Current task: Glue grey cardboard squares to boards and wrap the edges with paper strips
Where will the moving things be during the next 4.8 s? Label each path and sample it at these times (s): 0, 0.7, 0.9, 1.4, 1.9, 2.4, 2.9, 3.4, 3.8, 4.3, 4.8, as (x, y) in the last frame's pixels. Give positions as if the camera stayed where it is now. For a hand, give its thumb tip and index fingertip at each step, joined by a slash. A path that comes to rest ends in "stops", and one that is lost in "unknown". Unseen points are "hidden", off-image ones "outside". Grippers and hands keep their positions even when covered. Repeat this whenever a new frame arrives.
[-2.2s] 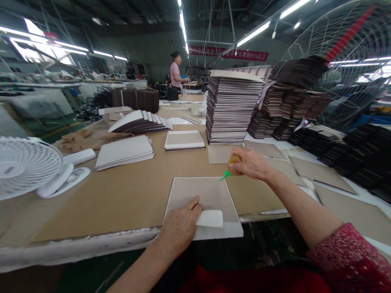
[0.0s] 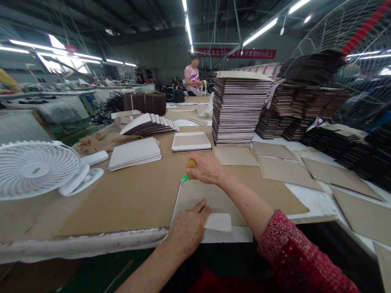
glue bottle with green nozzle: (191, 168) (286, 176) (302, 188) (334, 182) (306, 190) stops
bunch of white paper strips: (214, 221) (213, 219) (209, 211) (176, 229) (196, 243) (202, 262) (167, 230) (169, 194) (172, 188) (173, 185) (175, 184)
single white paper strip: hidden hidden hidden hidden hidden (220, 219) (211, 203) (207, 182) stops
left hand: (198, 223)/(210, 210) (200, 222)/(211, 208) (197, 215)/(205, 198) (192, 211)/(198, 219) (210, 212)/(220, 226) (224, 233)/(232, 248) (180, 205)/(180, 218) (183, 180)/(181, 186) (187, 180)/(184, 181) (185, 181)/(180, 181) (185, 181)/(180, 183)
right hand: (191, 169)/(192, 164) (297, 174)/(286, 171) (319, 183)/(311, 182) (333, 185)/(336, 179) (304, 199)/(314, 195) (231, 203)/(236, 221) (241, 196)/(242, 202) (230, 176)/(234, 182) (225, 176)/(229, 182) (224, 176)/(230, 174) (224, 178)/(230, 176)

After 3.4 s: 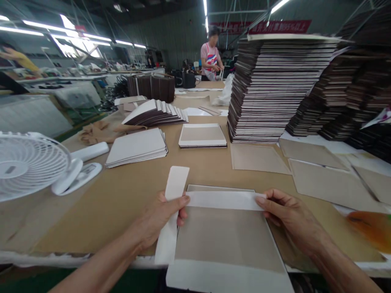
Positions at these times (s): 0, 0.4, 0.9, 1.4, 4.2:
bunch of white paper strips: (170, 216) (174, 204) (177, 197) (179, 194) (180, 194)
single white paper strip: (224, 200) (220, 194) stops
left hand: (190, 195)/(188, 202) (195, 193)/(191, 193) (193, 192)/(186, 190) (193, 191)/(186, 193) (194, 195)/(186, 195)
right hand: (259, 196)/(262, 204) (248, 191)/(252, 198) (245, 190)/(252, 186) (244, 192)/(252, 188) (249, 193)/(253, 192)

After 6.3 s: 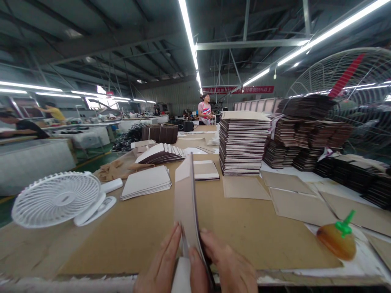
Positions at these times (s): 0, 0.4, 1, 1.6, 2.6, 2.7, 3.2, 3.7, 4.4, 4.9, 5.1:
brown-backed board with grey cardboard face: (187, 208) (163, 190) (195, 184) (196, 163) (198, 167) (196, 167) (199, 170) stops
bunch of white paper strips: (182, 275) (140, 235) (149, 226) (169, 177) (178, 181) (177, 181) (143, 186) (154, 182) (197, 233) (223, 256) (202, 206)
white board: (147, 180) (147, 180) (147, 180) (147, 180) (147, 180) (147, 180) (147, 180) (149, 178) (201, 215) (225, 256) (219, 253)
left hand: (178, 262)/(183, 234) (152, 215)/(153, 230) (158, 199)/(158, 197) (175, 166)/(175, 168) (183, 172)/(181, 173) (182, 171)/(180, 173) (154, 179)/(151, 179) (156, 184)/(154, 182) (187, 225)/(198, 221) (227, 261)/(221, 261) (213, 208)/(209, 213)
right hand: (203, 247)/(202, 232) (183, 226)/(195, 197) (216, 188)/(220, 180) (209, 157)/(210, 157) (210, 168)/(212, 166) (208, 169)/(210, 166) (213, 220)/(208, 212) unknown

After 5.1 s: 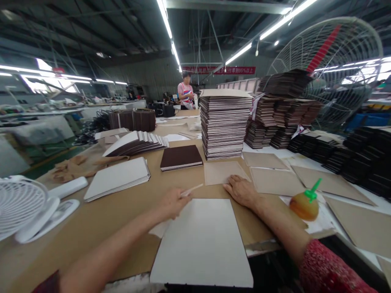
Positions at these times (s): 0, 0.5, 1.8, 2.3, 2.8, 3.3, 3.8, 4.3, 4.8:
bunch of white paper strips: (182, 195) (194, 190) (199, 185) (186, 169) (194, 248) (151, 213) (188, 242) (136, 234) (152, 238)
white board: (202, 239) (202, 239) (202, 239) (202, 239) (202, 239) (202, 239) (208, 239) (208, 276) (208, 276)
grey cardboard square: (225, 172) (223, 174) (226, 166) (199, 151) (206, 183) (268, 155) (267, 177) (230, 214) (211, 236)
left hand: (195, 196)/(190, 201) (205, 180)/(202, 182) (212, 180)/(207, 178) (198, 165)/(196, 170) (197, 200)/(193, 208) (173, 209)/(174, 205) (179, 248)/(184, 232) (158, 221)/(156, 222) (168, 223)/(167, 218)
right hand: (225, 185)/(228, 181) (236, 175)/(240, 173) (245, 156)/(245, 156) (243, 164)/(242, 156) (253, 187)/(249, 174) (316, 176)/(325, 163) (307, 190)/(317, 179) (269, 205)/(269, 194) (242, 217)/(243, 205)

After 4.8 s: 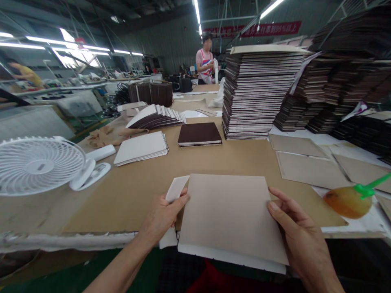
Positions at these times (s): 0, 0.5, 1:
right hand: (270, 203)/(270, 191) (262, 204)/(260, 194) (254, 198)/(254, 191)

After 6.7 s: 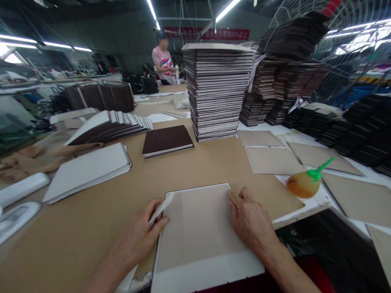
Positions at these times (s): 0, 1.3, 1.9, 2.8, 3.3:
glue bottle with green nozzle: (304, 183) hidden (238, 183) (195, 179) (178, 173)
bunch of white paper strips: (158, 213) (209, 236) stops
left hand: (166, 215)/(167, 206) (201, 236)/(212, 218) (205, 236)/(210, 220) (203, 238)/(206, 226) (204, 239)/(208, 224)

